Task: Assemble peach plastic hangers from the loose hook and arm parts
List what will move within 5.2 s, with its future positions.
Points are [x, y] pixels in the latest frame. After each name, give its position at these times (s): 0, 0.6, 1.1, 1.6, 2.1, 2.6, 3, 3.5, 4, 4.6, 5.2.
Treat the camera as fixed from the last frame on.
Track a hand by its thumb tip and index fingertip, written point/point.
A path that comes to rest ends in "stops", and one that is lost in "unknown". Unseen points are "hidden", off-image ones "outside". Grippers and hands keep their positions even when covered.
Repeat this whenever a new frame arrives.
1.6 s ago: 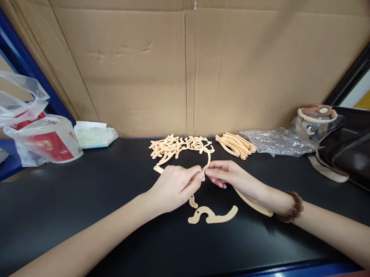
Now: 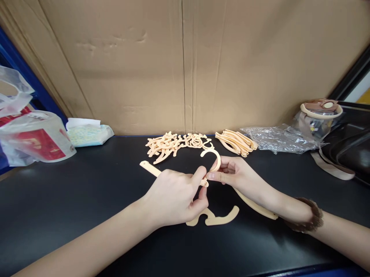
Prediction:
peach plastic hanger hook: [219, 160] [221, 159] [224, 159] [197, 136] [186, 130] [184, 127] [180, 129] [182, 128] [191, 133] [199, 142] [199, 141]
long peach hanger arm: [157, 172] [161, 176] [164, 177] [162, 168] [158, 167] [162, 164] [167, 171] [167, 176] [168, 179] [170, 179] [175, 178]
long peach hanger arm: [250, 203] [250, 203] [250, 203] [250, 203] [250, 203] [234, 192] [209, 170] [215, 163] [214, 161] [217, 163] [217, 164]
left hand: [199, 187]/[199, 188] [199, 188]/[203, 187] [202, 182]/[202, 185] [192, 161]/[194, 161] [188, 153]/[179, 160] [185, 145]/[191, 147] [185, 144]/[192, 145] [183, 146]/[195, 145] [188, 150]/[202, 150] [195, 159]/[204, 162] [197, 161]/[202, 168]
right hand: [206, 175]/[211, 178] [209, 175]/[215, 180] [210, 175]/[219, 179] [225, 152]/[226, 153] [224, 180]/[240, 182] [222, 190]/[228, 192] [228, 173]/[232, 175] [218, 168]/[212, 161] [221, 164]/[212, 160] [220, 166]/[217, 164] [220, 165]/[219, 165]

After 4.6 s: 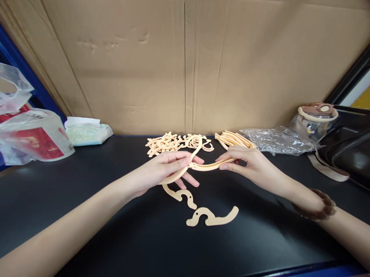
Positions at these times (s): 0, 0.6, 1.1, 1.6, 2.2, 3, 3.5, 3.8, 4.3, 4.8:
peach plastic hanger hook: [200, 143] [201, 142] [199, 131] [212, 112] [218, 106] [262, 124] [255, 131] [250, 135] [246, 138] [242, 140]
long peach hanger arm: [171, 179] [176, 178] [173, 168] [185, 146] [188, 141] [219, 153] [215, 161] [213, 165] [210, 170] [206, 175]
long peach hanger arm: [219, 164] [219, 165] [221, 162] [233, 145] [237, 137] [298, 170] [289, 177] [283, 178] [281, 180] [282, 184]
notched peach hanger end piece: [178, 195] [178, 195] [178, 195] [178, 195] [178, 195] [177, 193] [180, 177] [176, 164] [175, 173] [173, 176]
left hand: [196, 159]/[205, 162] [198, 162]/[203, 169] [195, 151]/[205, 150] [184, 152]/[186, 148] [177, 147]/[179, 142] [188, 206]/[196, 196] [183, 171]/[194, 172] [190, 161]/[179, 174] [191, 166]/[179, 181] [201, 181]/[188, 177]
right hand: [221, 167]/[217, 165] [220, 165]/[220, 166] [219, 163]/[217, 165] [228, 145]/[228, 152] [234, 143]/[239, 123] [223, 157]/[216, 150] [218, 165]/[211, 158] [215, 169]/[208, 163] [214, 172]/[207, 167] [211, 177]/[202, 172]

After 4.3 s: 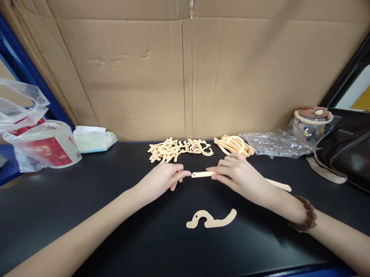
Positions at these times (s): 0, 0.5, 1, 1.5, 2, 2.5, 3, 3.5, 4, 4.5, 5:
peach plastic hanger hook: [242, 143] [238, 145] [235, 148] [234, 149] [229, 154] [235, 154] [228, 153] [227, 151] [204, 125] [202, 128] [175, 145]
long peach hanger arm: [209, 174] [206, 179] [205, 178] [206, 180] [205, 183] [205, 176] [202, 173] [202, 177] [182, 159] [152, 158] [141, 197]
long peach hanger arm: [269, 182] [267, 185] [265, 183] [266, 185] [263, 184] [268, 183] [242, 185] [231, 170] [221, 157] [216, 172] [201, 176]
notched peach hanger end piece: [176, 177] [175, 180] [172, 182] [172, 182] [171, 187] [170, 176] [170, 155] [160, 163] [132, 174] [118, 152] [92, 215]
left hand: [191, 171]/[180, 185] [201, 185]/[188, 181] [199, 184]/[196, 177] [199, 184]/[197, 171] [196, 188]/[201, 179] [194, 178]/[194, 168] [178, 163]/[180, 166] [189, 176]/[190, 176] [177, 161]/[176, 162] [193, 170]/[204, 152] [209, 189]/[217, 168]
right hand: [213, 175]/[206, 172] [209, 181]/[202, 176] [211, 181]/[201, 176] [211, 183]/[200, 178] [210, 185]/[202, 185] [210, 178]/[205, 178] [217, 175]/[214, 171] [211, 176]/[207, 170] [222, 160]/[218, 160] [211, 174]/[212, 177] [207, 185]/[208, 186]

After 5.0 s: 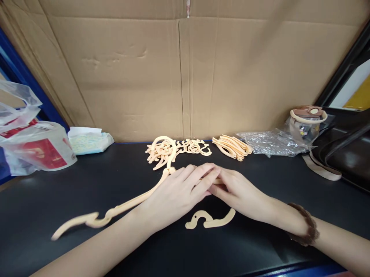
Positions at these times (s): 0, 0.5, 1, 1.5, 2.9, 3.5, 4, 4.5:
peach plastic hanger hook: [173, 145] [164, 161] [160, 166] [163, 165] [161, 169] [159, 164] [183, 117] [203, 115]
long peach hanger arm: [139, 199] [131, 207] [127, 206] [127, 205] [122, 206] [123, 205] [157, 149] [176, 146]
long peach hanger arm: [199, 176] [192, 176] [191, 174] [186, 179] [191, 184] [189, 181] [204, 147] [221, 145]
notched peach hanger end piece: [87, 219] [89, 211] [90, 207] [92, 203] [90, 201] [92, 201] [129, 158] [141, 146]
notched peach hanger end piece: [210, 222] [210, 222] [210, 222] [213, 193] [219, 184] [217, 182] [236, 154] [246, 147]
left hand: [208, 189]/[215, 167] [197, 181]/[203, 175] [190, 180]/[196, 178] [198, 179]/[199, 183] [200, 184]/[199, 189] [202, 183]/[202, 188] [190, 166]/[194, 159] unknown
right hand: [206, 185]/[206, 186] [226, 173]/[224, 181] [210, 245]/[202, 216] [222, 200]/[223, 201] [214, 186]/[210, 191] [209, 190]/[207, 182] [223, 156]/[225, 152] [231, 152]/[236, 153]

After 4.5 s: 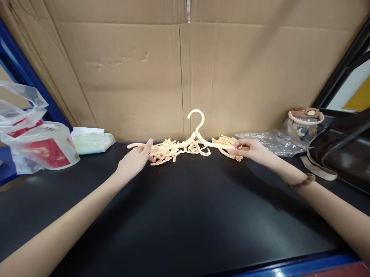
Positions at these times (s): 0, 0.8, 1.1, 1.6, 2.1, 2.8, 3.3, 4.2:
peach plastic hanger hook: [202, 116] [189, 131] [181, 125] [180, 129] [193, 135] [198, 152] [201, 151] [199, 156]
long peach hanger arm: [176, 146] [177, 161] [174, 158] [174, 160] [179, 165] [179, 165] [183, 170] [184, 174]
long peach hanger arm: [220, 145] [209, 157] [206, 147] [205, 148] [209, 158] [214, 151] [215, 157] [212, 168]
notched peach hanger end piece: [244, 148] [236, 156] [236, 142] [232, 143] [228, 140] [233, 144] [230, 148] hidden
right hand: [229, 153]/[234, 154] [224, 160]/[228, 158] [228, 147]/[230, 141] [220, 155]/[226, 163] [221, 149]/[221, 148] [227, 147]/[229, 150] [223, 160]/[222, 150] [214, 168]/[212, 164]

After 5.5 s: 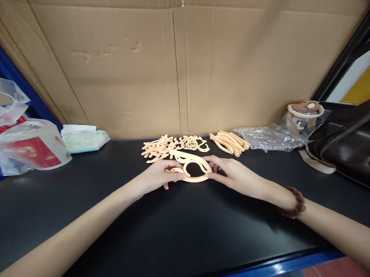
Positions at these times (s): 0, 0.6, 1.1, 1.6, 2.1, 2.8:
peach plastic hanger hook: [190, 162] [190, 168] [175, 170] [160, 173] [129, 167] hidden
long peach hanger arm: [192, 180] [194, 182] [180, 185] [173, 185] [134, 178] [138, 176]
long peach hanger arm: [195, 158] [195, 165] [181, 167] [170, 170] [137, 165] [143, 166]
left hand: [189, 175]/[187, 174] [190, 183]/[193, 168] [180, 176]/[179, 159] [171, 187]/[177, 169] [128, 177]/[142, 165] [147, 148]/[148, 150]
right hand: [209, 174]/[200, 160] [209, 173]/[202, 165] [209, 175]/[203, 169] [209, 176]/[203, 170] stops

